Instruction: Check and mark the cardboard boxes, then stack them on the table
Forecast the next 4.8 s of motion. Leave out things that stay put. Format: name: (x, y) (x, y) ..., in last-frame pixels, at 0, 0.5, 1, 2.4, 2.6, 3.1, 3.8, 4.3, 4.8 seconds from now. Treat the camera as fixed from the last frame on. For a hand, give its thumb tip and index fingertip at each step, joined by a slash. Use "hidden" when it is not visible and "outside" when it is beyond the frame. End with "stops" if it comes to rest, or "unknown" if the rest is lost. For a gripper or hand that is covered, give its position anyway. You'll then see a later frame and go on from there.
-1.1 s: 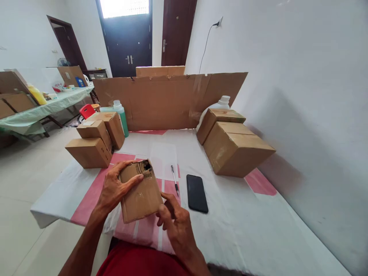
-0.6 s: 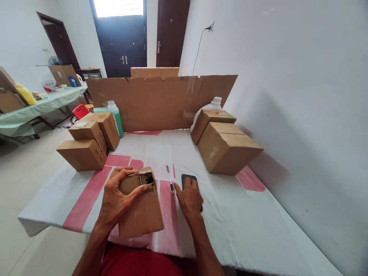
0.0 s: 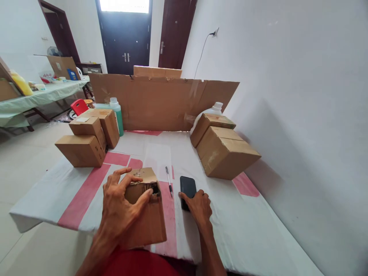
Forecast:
cardboard box with torn corner: (144, 210) (143, 209) (141, 206) (143, 206) (143, 205) (143, 208) (137, 212) (128, 216) (130, 215)
black smartphone: (189, 192) (188, 193) (189, 192) (189, 192) (189, 192) (187, 190) (176, 220) (151, 219) (155, 221)
ballpoint pen: (169, 182) (169, 182) (177, 173) (168, 181) (167, 186) (167, 189) stops
left hand: (147, 189)/(141, 181) (146, 184)/(142, 178) (132, 180)/(142, 174) (132, 180)/(141, 173) (131, 179)/(140, 173) (131, 180)/(140, 172) (132, 184)/(142, 177) stops
right hand: (183, 192)/(197, 193) (182, 190)/(197, 190) (173, 179)/(175, 185) (169, 192)/(169, 194) (169, 194)/(170, 195) (181, 192)/(190, 190) (189, 199)/(154, 212) (165, 201)/(131, 215) (169, 202)/(138, 212)

